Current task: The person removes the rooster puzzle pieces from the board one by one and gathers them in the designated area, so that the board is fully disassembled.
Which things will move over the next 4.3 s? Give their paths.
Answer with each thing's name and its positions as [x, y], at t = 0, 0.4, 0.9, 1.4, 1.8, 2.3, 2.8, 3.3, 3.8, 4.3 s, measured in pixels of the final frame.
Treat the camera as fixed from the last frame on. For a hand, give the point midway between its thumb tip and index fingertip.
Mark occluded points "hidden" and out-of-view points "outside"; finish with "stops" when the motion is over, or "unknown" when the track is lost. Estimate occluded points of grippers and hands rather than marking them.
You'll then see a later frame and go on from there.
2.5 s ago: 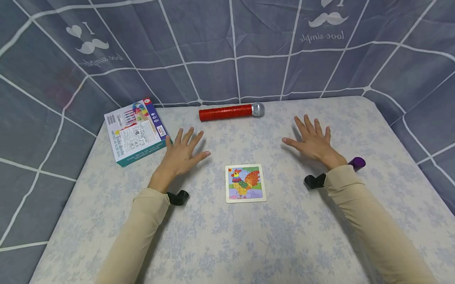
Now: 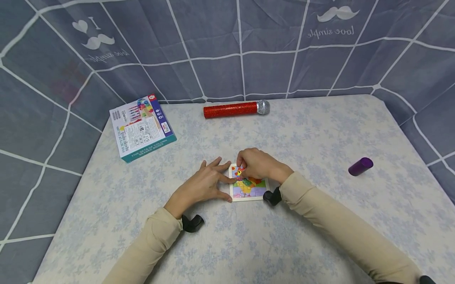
puzzle piece with rooster head: [237, 171] [238, 170] [238, 171] [268, 165] [276, 165] stops
right hand: [238, 172] [237, 172] [235, 167] [268, 159] [275, 161] [274, 162] [263, 161] [244, 170] stops

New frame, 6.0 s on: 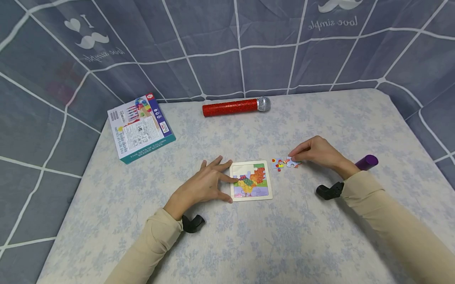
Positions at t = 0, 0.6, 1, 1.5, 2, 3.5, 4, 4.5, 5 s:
green corner puzzle piece with red tail: [259, 170] [259, 170] [259, 170] [259, 170] [259, 170] [259, 172] [260, 168] [267, 169] [302, 165]
right hand: [290, 158] [289, 158] [288, 158] [289, 158] [287, 155] [254, 165] [253, 166] [264, 163] [297, 159]

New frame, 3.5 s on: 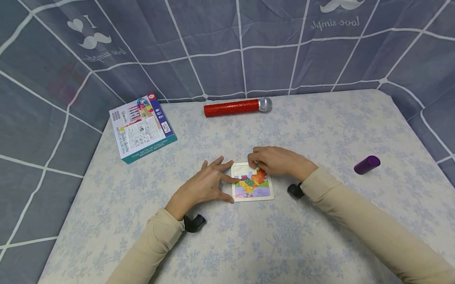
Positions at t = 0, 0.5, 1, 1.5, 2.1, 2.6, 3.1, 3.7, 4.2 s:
green corner puzzle piece with red tail: [260, 172] [261, 169] [269, 169] [304, 166] [310, 164] stops
right hand: [256, 165] [255, 166] [265, 163] [299, 159] [304, 158] [305, 158] [306, 158] [261, 170] [241, 182]

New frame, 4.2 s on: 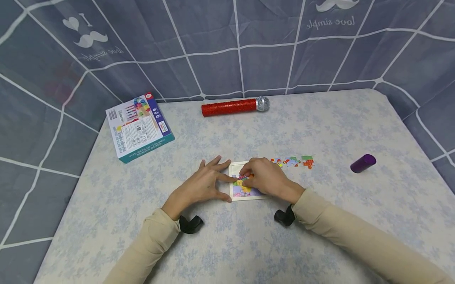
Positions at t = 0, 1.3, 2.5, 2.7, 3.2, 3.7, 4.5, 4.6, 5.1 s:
puzzle piece with purple rooster neck: [239, 181] [240, 179] [264, 179] [270, 181] [279, 178] [280, 178] [280, 178] [280, 178] hidden
right hand: [239, 180] [239, 181] [263, 178] [271, 178] [280, 177] [281, 176] [282, 177] [282, 178] [266, 175]

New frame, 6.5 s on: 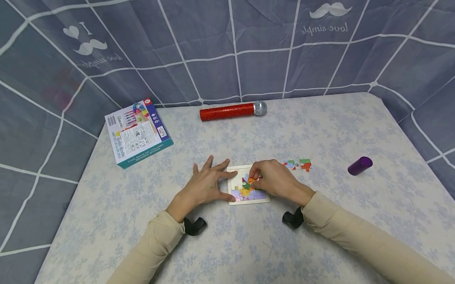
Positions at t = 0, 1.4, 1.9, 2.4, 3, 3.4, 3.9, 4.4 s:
puzzle piece with green rooster wing: [247, 184] [254, 185] [269, 184] [290, 183] [295, 181] stops
right hand: [250, 184] [258, 183] [272, 182] [290, 179] [295, 177] [295, 177] [298, 173] [304, 169]

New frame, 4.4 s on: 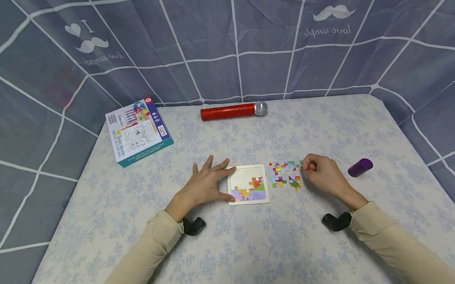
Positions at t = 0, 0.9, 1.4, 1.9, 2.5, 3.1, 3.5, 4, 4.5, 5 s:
orange and green puzzle piece: [257, 183] [257, 183] [257, 183] [257, 184] [258, 183] [257, 184] [276, 179] [299, 178] [310, 180] [311, 181]
right hand: [304, 171] [259, 183] [258, 185] [259, 184] [260, 182] [261, 181] [278, 176] [301, 173] [312, 175] [312, 178]

